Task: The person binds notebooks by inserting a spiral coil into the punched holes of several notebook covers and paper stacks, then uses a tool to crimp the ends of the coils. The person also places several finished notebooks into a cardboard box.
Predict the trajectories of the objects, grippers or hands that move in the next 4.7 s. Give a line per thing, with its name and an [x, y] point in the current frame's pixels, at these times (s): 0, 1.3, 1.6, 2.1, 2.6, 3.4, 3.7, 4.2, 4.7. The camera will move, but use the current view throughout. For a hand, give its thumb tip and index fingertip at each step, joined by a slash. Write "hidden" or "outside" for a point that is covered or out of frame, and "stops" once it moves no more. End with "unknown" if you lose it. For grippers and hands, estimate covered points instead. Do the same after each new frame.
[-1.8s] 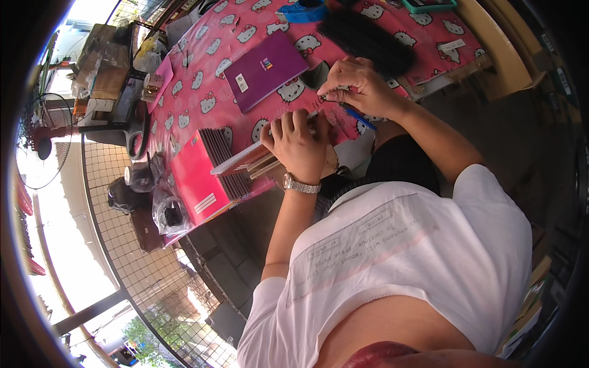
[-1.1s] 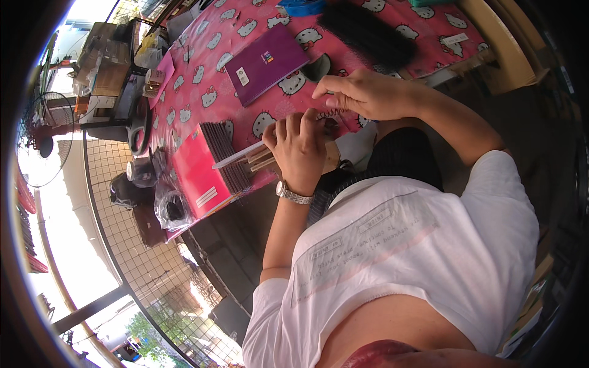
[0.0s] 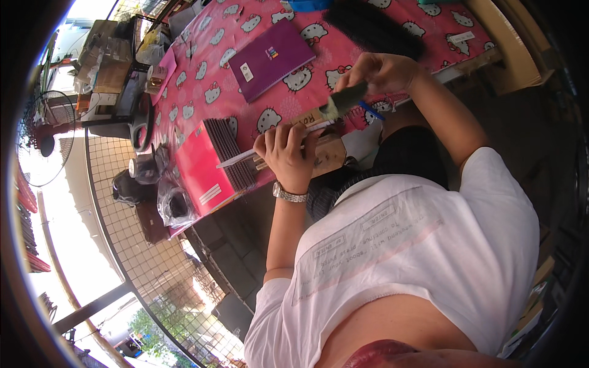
reddish-brown notebook: [276, 149] [283, 145] [283, 145] [285, 145] [284, 146] [286, 143] [284, 141] [288, 131] [295, 112]
dark green rubber pad: [344, 100] [306, 119] [312, 121] [275, 128] [257, 142] [239, 147] [268, 103] [332, 57] [332, 57]
blue-handled pliers: [370, 110] [370, 110] [370, 110] [370, 110] hidden hidden hidden [373, 80] [243, 163]
black spiral coil: [354, 115] [334, 128] [353, 121] [329, 128] [303, 135] [297, 135] [291, 131] [285, 120] [266, 108]
left hand: [315, 131]/[302, 126] [308, 139]/[287, 132] [307, 140]/[285, 133] [278, 150]/[257, 146] [252, 159]/[234, 155] [247, 157]/[234, 151] [241, 154]/[230, 147] [232, 146]/[227, 139] [232, 146]/[229, 138]
right hand: [362, 100]/[339, 98] [333, 123]/[314, 118] [334, 117]/[315, 116] [303, 126]/[287, 124] [284, 135]/[266, 135] [256, 137]/[249, 136] [283, 111]/[275, 106] [368, 83]/[372, 60] [253, 164]/[241, 143]

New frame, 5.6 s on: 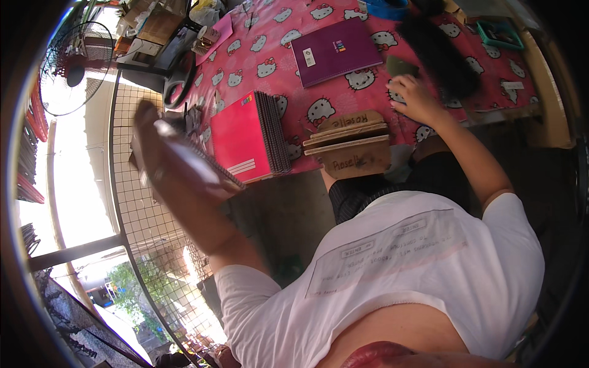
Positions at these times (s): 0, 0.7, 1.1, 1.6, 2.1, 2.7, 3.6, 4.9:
reddish-brown notebook: [189, 158] [230, 144] stops
purple notebook: [336, 52] [324, 52] [324, 51] [320, 52] [326, 49] [326, 47] [328, 49] [344, 133]
black spiral coil: [210, 161] [253, 137] [250, 137] [257, 130] stops
left hand: [148, 126]/[146, 121] [222, 153]/[211, 145] [222, 153]/[211, 146] [304, 84]/[295, 66] [315, 69]/[318, 51] [316, 70]/[320, 51] [317, 67]/[317, 47] [375, 117]/[363, 115]
right hand: [389, 102]/[383, 88] [348, 71]/[345, 65] [346, 63]/[342, 61] [346, 64]/[331, 56] [369, 56]/[372, 52] [364, 54]/[367, 52] [346, 44]/[350, 29] [400, 46]/[401, 45]

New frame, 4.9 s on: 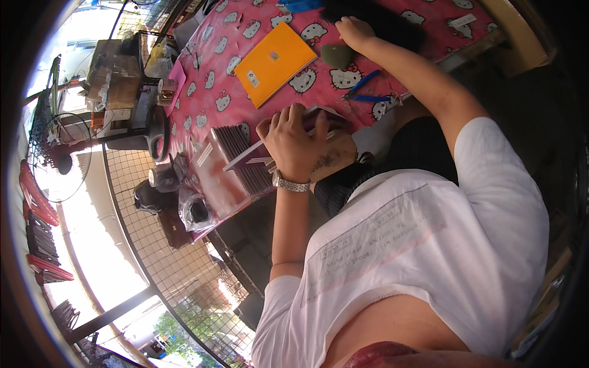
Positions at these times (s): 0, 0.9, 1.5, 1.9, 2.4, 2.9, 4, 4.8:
purple notebook: [267, 149] [270, 151] [268, 154] [271, 152] [271, 153] [275, 148] [280, 150] [290, 141]
dark green rubber pad: [337, 55] [337, 55] [337, 55] [333, 53] [321, 77] [318, 108] [315, 111] [273, 136]
black spiral coil: hidden [329, 107] [326, 117] [340, 115] [338, 120] [324, 117] [339, 115] [316, 114]
left hand: [317, 114]/[304, 117] [315, 127]/[309, 116] [323, 126]/[314, 112] [326, 132]/[319, 120] [323, 137]/[316, 127] [312, 129]/[295, 128] [312, 135]/[290, 134] [268, 155]/[250, 156]
right hand: [338, 29]/[339, 27] [333, 106]/[322, 109] [335, 120]/[318, 107] [338, 54]/[340, 34] [328, 92]/[314, 84] [334, 105]/[317, 102] [326, 111]/[313, 111] [290, 130]/[274, 133]

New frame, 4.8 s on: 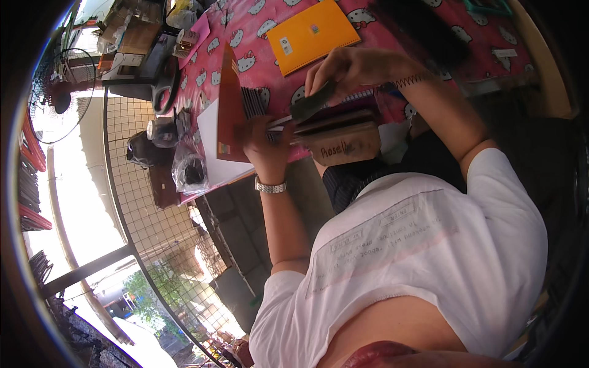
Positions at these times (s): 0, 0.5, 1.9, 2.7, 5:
purple notebook: [320, 115] [319, 115] [318, 110] [330, 109] [228, 135]
dark green rubber pad: [312, 103] [292, 102] [325, 68] stops
black spiral coil: [364, 93] [346, 100] [327, 100] [319, 104] [247, 130]
left hand: [292, 123]/[273, 120] [280, 128]/[260, 126] [261, 132]/[252, 124] [252, 131]/[250, 125] [219, 159]/[208, 157]
right hand: [331, 101]/[313, 100] [315, 99]/[295, 103] [355, 76]/[349, 62] [272, 162]/[274, 132] [337, 23]/[344, 14]

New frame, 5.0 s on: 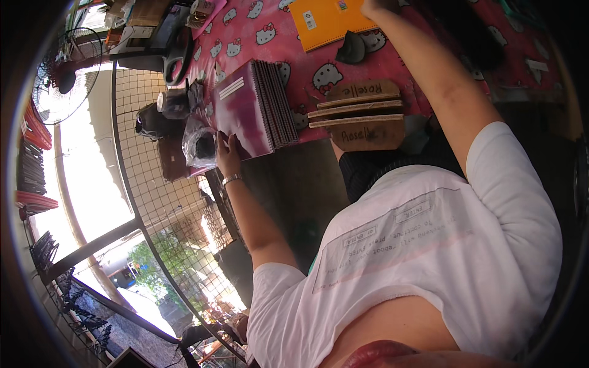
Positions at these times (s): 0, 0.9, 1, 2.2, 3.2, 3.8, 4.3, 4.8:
orange notebook: [333, 18] [361, 80] [359, 82] [343, 104] [329, 110] [327, 110] [326, 112] [326, 105]
dark green rubber pad: [351, 49] [351, 49] [351, 49] [351, 49] [351, 49] [351, 49] [345, 51] [362, 59]
left hand: [232, 135]/[219, 133] [304, 64]/[313, 48] [311, 69]/[317, 53] [382, 97]/[376, 89] [402, 89]/[386, 88] [400, 97]/[390, 81] [402, 109]/[401, 91] [394, 113]/[387, 97]
right hand: [364, 3]/outside [394, 58]/[387, 37] [391, 70]/[383, 52] [413, 10]/[412, 9] [423, 91]/[414, 83] [426, 94]/[405, 69] [367, 51]/[355, 41] [407, 73]/[385, 64]

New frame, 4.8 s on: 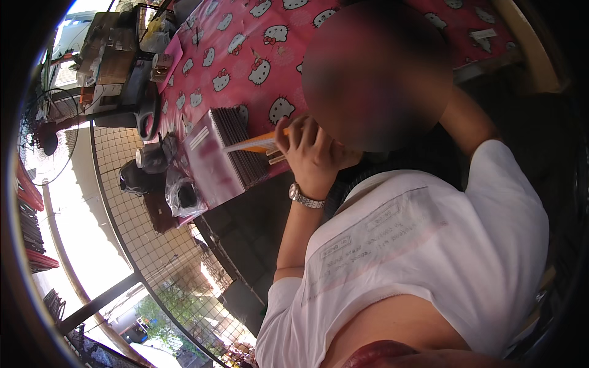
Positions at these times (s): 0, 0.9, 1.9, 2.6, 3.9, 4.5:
orange notebook: [274, 139] [286, 139] [286, 139] [290, 139] [299, 128] [304, 130]
dark green rubber pad: [305, 85] [342, 99] [329, 114] [309, 112] [258, 126] [262, 125]
black spiral coil: hidden [348, 114] [364, 110] [364, 108] [314, 115] [320, 118]
left hand: [341, 129]/[331, 117] [328, 126]/[314, 117] [321, 130]/[304, 121] [316, 130]/[292, 126] [263, 150]/[246, 148] [263, 146]/[251, 142]
right hand: [347, 88]/[326, 85] [372, 106]/[343, 106] [352, 101]/[341, 99] [334, 102]/[323, 102] [278, 118]/[270, 118] [281, 113]/[269, 116]

